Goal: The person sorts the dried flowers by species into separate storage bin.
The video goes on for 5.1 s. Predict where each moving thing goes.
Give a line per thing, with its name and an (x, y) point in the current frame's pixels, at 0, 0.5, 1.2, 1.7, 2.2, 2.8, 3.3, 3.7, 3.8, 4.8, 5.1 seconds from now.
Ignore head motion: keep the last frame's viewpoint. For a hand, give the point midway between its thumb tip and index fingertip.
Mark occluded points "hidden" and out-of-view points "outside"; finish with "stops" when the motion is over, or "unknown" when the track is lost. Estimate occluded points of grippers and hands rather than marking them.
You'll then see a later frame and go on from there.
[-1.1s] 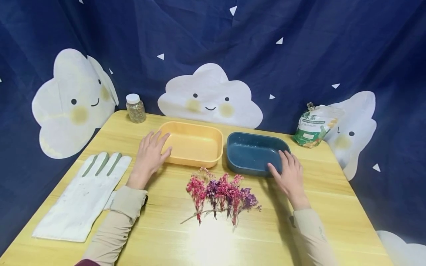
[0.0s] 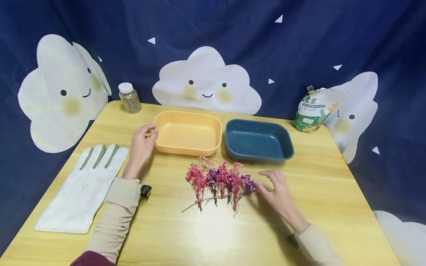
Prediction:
pink dried flower sprig: (234, 183) (234, 183) (236, 182) (237, 180) (241, 178) (237, 156) (222, 135) (204, 124) (200, 123) (174, 122) (175, 124)
left hand: (154, 127) (149, 129) (147, 133) (148, 132) (147, 134) (148, 135) stops
right hand: (257, 179) (245, 193) (236, 200) (237, 200) (238, 197) (232, 176) (217, 153) (200, 141) (196, 139) (170, 137) (172, 139)

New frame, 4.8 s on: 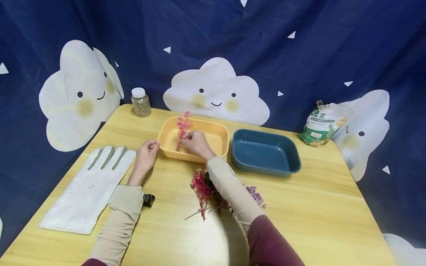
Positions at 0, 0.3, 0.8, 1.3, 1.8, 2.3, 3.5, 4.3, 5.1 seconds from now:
pink dried flower sprig: (183, 128) (184, 129) (177, 136) stops
right hand: (179, 142) (181, 144) (183, 142) (189, 144) (197, 155) (203, 157) (234, 189) (235, 201) (228, 203)

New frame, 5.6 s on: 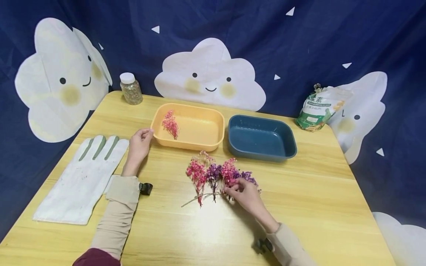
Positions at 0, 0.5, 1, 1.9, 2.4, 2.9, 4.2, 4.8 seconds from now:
pink dried flower sprig: (228, 172) (234, 170) (233, 156) (202, 121) (189, 119) (187, 130) stops
right hand: (227, 191) (230, 187) (228, 173) (199, 135) (188, 133) (185, 136) (198, 148) (201, 173)

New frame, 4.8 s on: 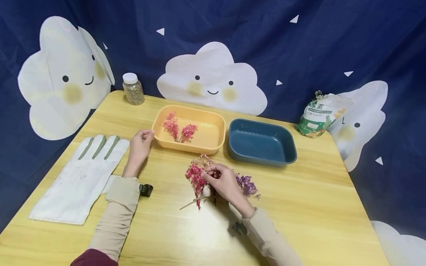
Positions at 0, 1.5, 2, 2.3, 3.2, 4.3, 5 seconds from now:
long-stemmed pink dried flower sprig: (196, 177) (196, 175) (193, 175) (187, 178) (193, 156) (205, 122) (208, 117)
right hand: (201, 175) (196, 199) (199, 200) (200, 199) (203, 181) (208, 146) (208, 141)

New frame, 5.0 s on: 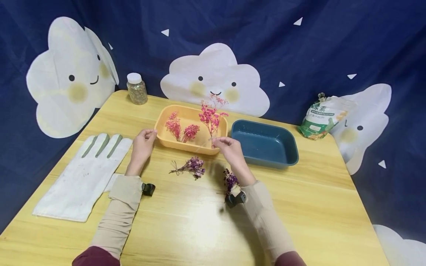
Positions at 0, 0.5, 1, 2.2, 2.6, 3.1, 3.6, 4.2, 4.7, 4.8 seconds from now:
long-stemmed pink dried flower sprig: (210, 117) (208, 119) (204, 131) stops
purple dried flower sprig: (192, 167) (192, 167) (192, 167) (192, 167) (192, 167) (194, 167) (195, 165) (225, 146) (250, 135) (254, 135)
left hand: (153, 130) (153, 130) (153, 130) (153, 129) (171, 156) (178, 171) (177, 172) (208, 156) (234, 146) (239, 145)
right hand: (211, 141) (206, 138) (206, 139) (263, 151) (291, 158) (298, 160) (296, 161) stops

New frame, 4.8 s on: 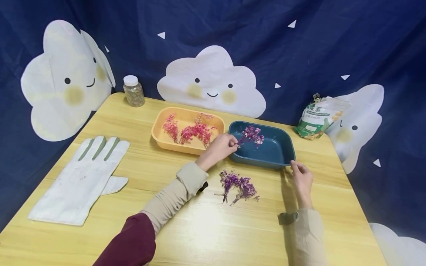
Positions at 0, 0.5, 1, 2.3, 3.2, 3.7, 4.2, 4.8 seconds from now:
purple dried flower bunch: (237, 185) (237, 185) (237, 185) (238, 184) (240, 178) (234, 176) (237, 173) (234, 172)
left hand: (236, 146) (242, 144) (242, 146) (223, 195) (223, 184) (220, 184) (223, 182) (218, 179)

